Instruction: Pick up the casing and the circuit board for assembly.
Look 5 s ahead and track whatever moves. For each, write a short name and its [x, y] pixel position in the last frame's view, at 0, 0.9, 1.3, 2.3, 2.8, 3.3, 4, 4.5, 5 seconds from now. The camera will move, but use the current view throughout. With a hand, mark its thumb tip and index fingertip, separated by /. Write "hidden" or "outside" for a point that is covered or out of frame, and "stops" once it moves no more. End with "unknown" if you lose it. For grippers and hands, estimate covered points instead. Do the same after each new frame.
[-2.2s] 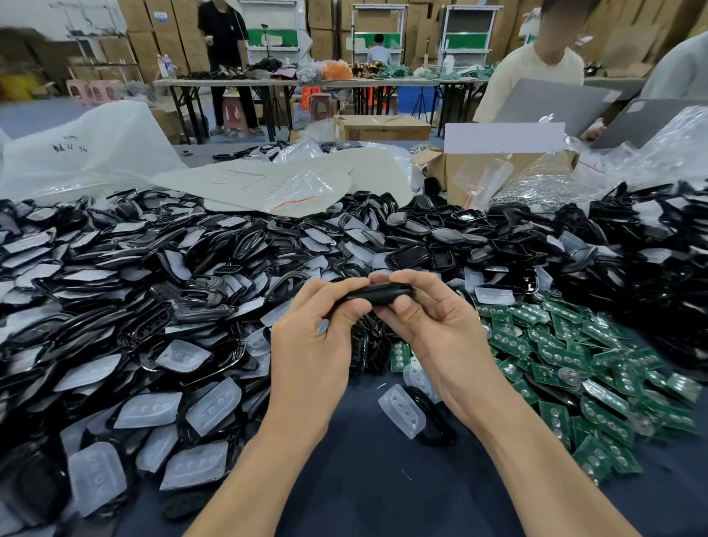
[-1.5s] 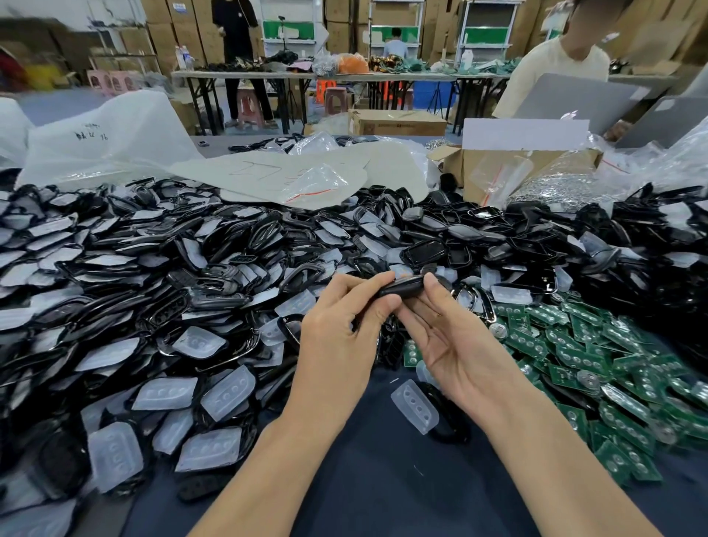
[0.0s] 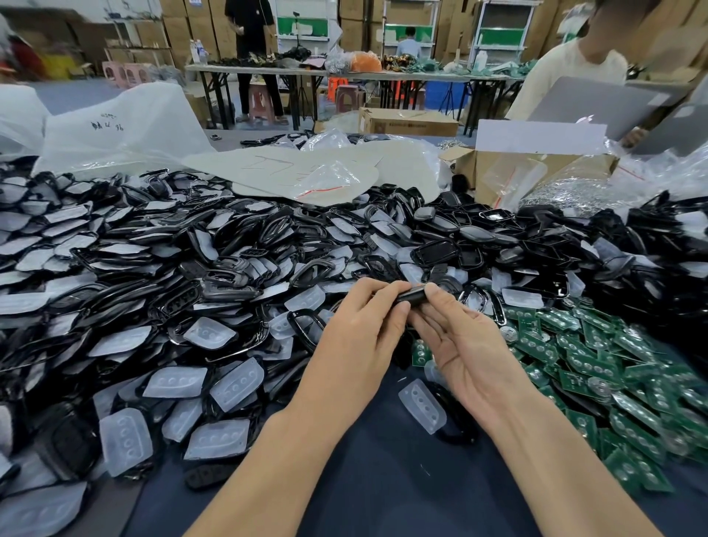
left hand: [404, 303]/[410, 279] [407, 307]/[411, 274] [404, 304]/[407, 274] [404, 313]/[400, 289] [407, 308]/[405, 291] [405, 296]/[402, 272] [404, 298]/[403, 267] [388, 300]/[398, 269] [405, 300]/[411, 272]
right hand: [428, 287]/[414, 287] [431, 286]/[415, 279] [429, 285]/[412, 284] [428, 290]/[414, 294] [418, 290]/[431, 285] [421, 289]/[422, 275] [422, 285]/[420, 274] [400, 293]/[414, 279] [414, 289]/[425, 276]

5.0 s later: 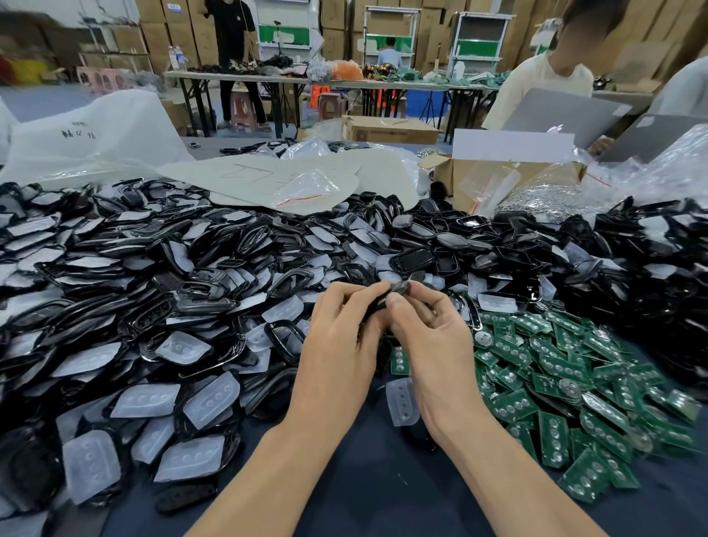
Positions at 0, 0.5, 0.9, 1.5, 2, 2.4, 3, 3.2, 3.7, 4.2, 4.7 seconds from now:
left hand: [381, 308]/[386, 281] [363, 295]/[376, 291] [373, 289]/[387, 295] [368, 298]/[383, 277] [361, 302]/[378, 289] [375, 297]/[378, 276] [379, 296]/[376, 273] [380, 297]/[381, 273] [369, 305]/[379, 288] [382, 305]/[378, 292] [369, 306]/[375, 293]
right hand: [389, 297]/[401, 284] [388, 294]/[391, 273] [393, 295]/[400, 282] [392, 296]/[408, 289] [394, 305]/[411, 303] [389, 299]/[412, 289] [406, 291]/[394, 274] [404, 292]/[378, 284] [396, 302]/[369, 293] [390, 300]/[403, 287] [389, 307]/[404, 302]

